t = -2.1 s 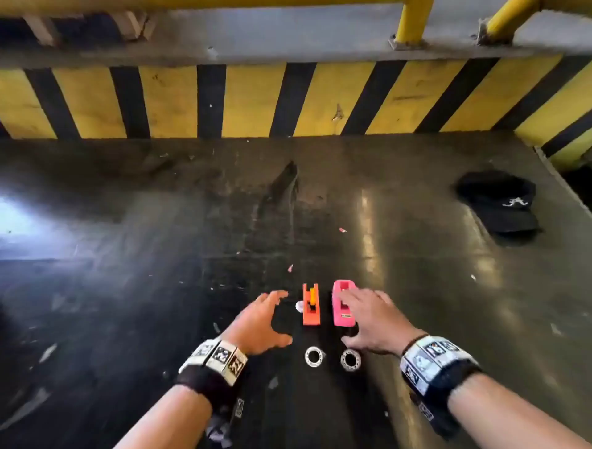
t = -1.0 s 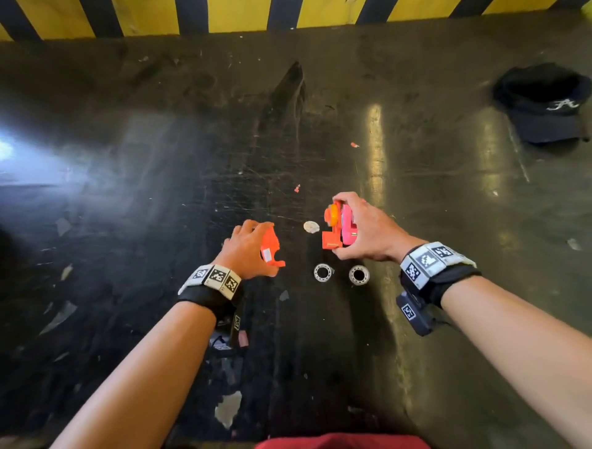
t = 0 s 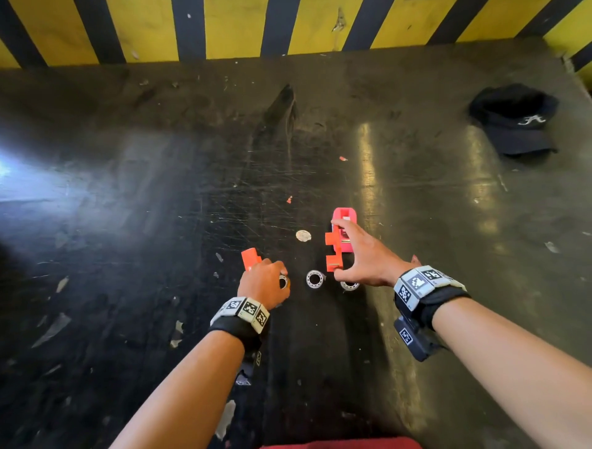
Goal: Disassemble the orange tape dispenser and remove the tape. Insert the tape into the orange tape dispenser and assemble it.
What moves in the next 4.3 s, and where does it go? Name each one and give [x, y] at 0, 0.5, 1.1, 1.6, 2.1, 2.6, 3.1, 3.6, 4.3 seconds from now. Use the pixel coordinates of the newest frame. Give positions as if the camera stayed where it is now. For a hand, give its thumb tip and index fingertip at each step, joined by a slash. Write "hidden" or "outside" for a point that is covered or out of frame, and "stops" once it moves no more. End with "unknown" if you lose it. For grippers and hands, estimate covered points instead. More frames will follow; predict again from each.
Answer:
orange tape dispenser body: [335, 249] [344, 254] [332, 256] [323, 254] [316, 248] [322, 245] [323, 252] stops
orange dispenser side cover: [252, 260] [252, 260] [252, 260] [252, 260] [252, 264] [304, 239] [316, 260] stops
clear tape roll: [314, 279] [318, 277] [319, 243] [320, 242] [314, 237] [318, 231] [320, 238] [325, 235] [321, 239]
left hand: [286, 287]/[284, 272] [325, 280]/[316, 269] [318, 249]/[319, 230] [295, 245]/[291, 222] [265, 287]/[251, 246] [305, 260]/[302, 218] [317, 265]/[311, 226] [319, 252]/[307, 208] [319, 230]/[319, 225]
right hand: [335, 275]/[333, 222] [343, 280]/[346, 227] [328, 279]/[329, 225] [323, 278]/[320, 234] [315, 270]/[313, 230] [321, 267]/[318, 225] [322, 269]/[318, 229] [327, 270]/[324, 226] [324, 273]/[324, 222]

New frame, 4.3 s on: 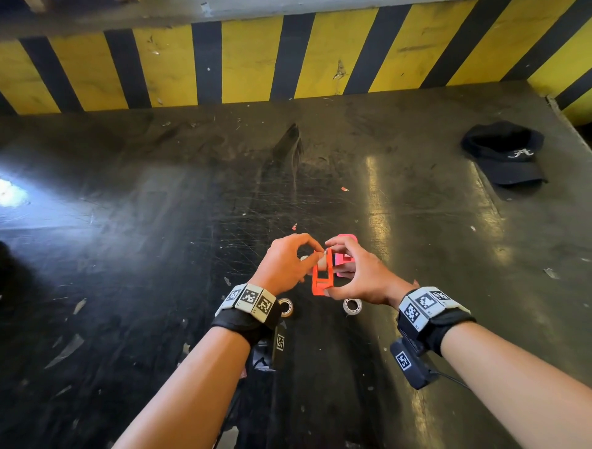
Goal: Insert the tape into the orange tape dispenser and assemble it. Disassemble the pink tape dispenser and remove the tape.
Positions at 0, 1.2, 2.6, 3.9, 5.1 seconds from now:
orange tape dispenser body: [324, 274] [327, 270] [314, 253] hidden [316, 252]
orange dispenser side cover: [314, 273] [319, 265] [307, 249] hidden [307, 251]
pink tape dispenser: [346, 255] [346, 255] [346, 254] [332, 265] [344, 256]
clear tape roll: [322, 262] [326, 261] [312, 246] hidden hidden
clear tape roll: hidden hidden [348, 248] [331, 255] [315, 254]
left hand: [320, 254]/[320, 249] [320, 283]/[320, 279] [315, 277]/[309, 230] [333, 267]/[333, 245] [318, 267]/[317, 243]
right hand: [325, 295]/[325, 247] [328, 289]/[330, 254] [350, 275]/[347, 230] [334, 294]/[335, 239] [322, 257]/[324, 254]

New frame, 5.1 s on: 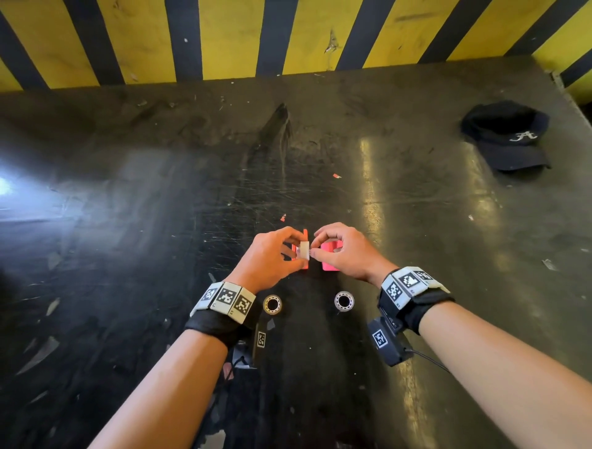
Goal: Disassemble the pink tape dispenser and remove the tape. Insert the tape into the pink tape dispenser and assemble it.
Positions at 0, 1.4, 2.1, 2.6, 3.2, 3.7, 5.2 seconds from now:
pink tape dispenser: [331, 255] [331, 255] [331, 255] [331, 255] [332, 247] [330, 258] [330, 270]
clear tape roll: [344, 301] [348, 301] [328, 279] [327, 277] [317, 255] [328, 247] [330, 261]
clear tape roll: [303, 250] hidden [312, 309] stops
small clear plastic spool: [310, 251] [364, 285] [337, 274] [335, 271] hidden hidden hidden
left hand: [307, 265]/[306, 238] [352, 311]/[349, 286] [326, 282]/[328, 265] [328, 281]/[325, 264] [317, 260]/[317, 245] [328, 253]/[328, 237] [330, 272]/[329, 255]
right hand: [311, 253]/[313, 250] [364, 287]/[369, 287] [341, 277]/[342, 276] [344, 273]/[340, 272] [335, 276]/[337, 220] [333, 288]/[330, 228] [332, 301]/[333, 250]

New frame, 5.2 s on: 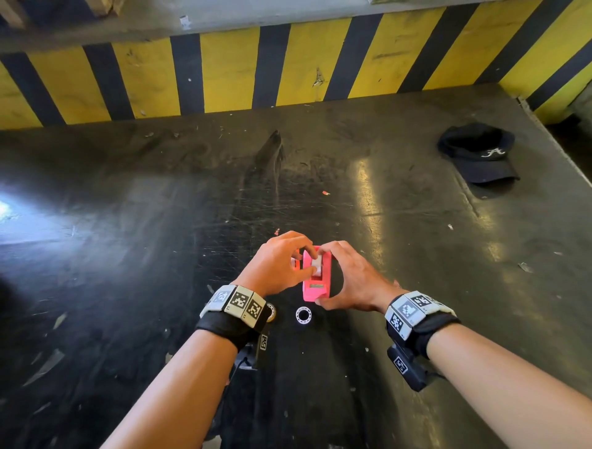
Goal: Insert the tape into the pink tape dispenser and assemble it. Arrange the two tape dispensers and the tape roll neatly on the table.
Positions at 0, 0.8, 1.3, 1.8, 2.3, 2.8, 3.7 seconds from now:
pink tape dispenser: [317, 274] [317, 279] [320, 283] [324, 280] [323, 258] [318, 257] [318, 251]
yellow tape roll: [269, 313] hidden hidden hidden hidden [268, 311] [244, 262]
clear tape roll: [316, 265] [317, 269] [319, 274] [325, 272] [324, 252] stops
clear tape roll: [303, 315] [303, 315] [303, 315] [303, 315] [303, 315] [303, 315] [265, 262]
left hand: [315, 274]/[315, 259] [316, 290]/[314, 287] [319, 305]/[320, 296] [307, 295]/[324, 300] [273, 304]/[279, 283] [271, 320]/[275, 289] [246, 266]/[245, 251]
right hand: [319, 302]/[319, 255] [315, 305]/[317, 262] [318, 310]/[319, 265] [322, 306]/[325, 263] [325, 283]/[324, 235] [307, 285]/[314, 244] [265, 266]/[261, 253]

